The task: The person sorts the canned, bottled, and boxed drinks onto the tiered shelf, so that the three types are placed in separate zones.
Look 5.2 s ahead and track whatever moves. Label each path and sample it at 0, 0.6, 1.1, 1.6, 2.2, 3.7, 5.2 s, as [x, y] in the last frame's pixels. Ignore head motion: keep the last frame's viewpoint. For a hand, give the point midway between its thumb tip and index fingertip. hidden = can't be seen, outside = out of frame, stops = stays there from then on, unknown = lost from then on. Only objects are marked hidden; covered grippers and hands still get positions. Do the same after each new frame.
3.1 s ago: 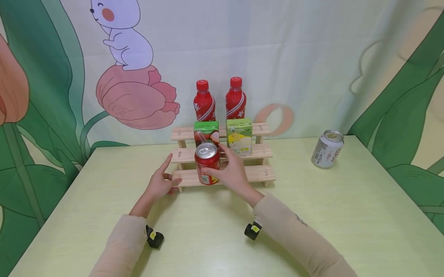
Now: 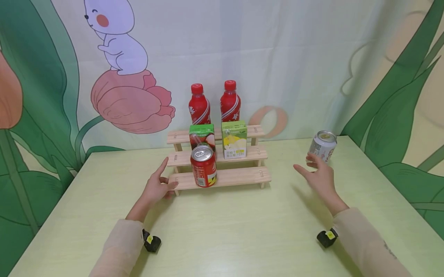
silver drink can: [322, 148] [322, 148] [321, 150] [321, 149] [322, 150] [321, 150] [306, 156]
right hand: [295, 157] [315, 147] [318, 143] [315, 141] [315, 142] [314, 142] [298, 147]

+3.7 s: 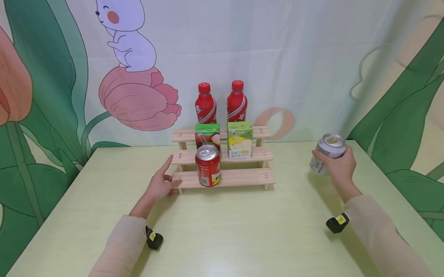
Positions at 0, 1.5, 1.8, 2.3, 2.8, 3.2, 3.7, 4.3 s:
silver drink can: [327, 154] [312, 159] [308, 160] [299, 160] [287, 161] [279, 162] [268, 163] hidden
right hand: [320, 145] [303, 150] [298, 150] [290, 151] [279, 153] [271, 154] [260, 156] unknown

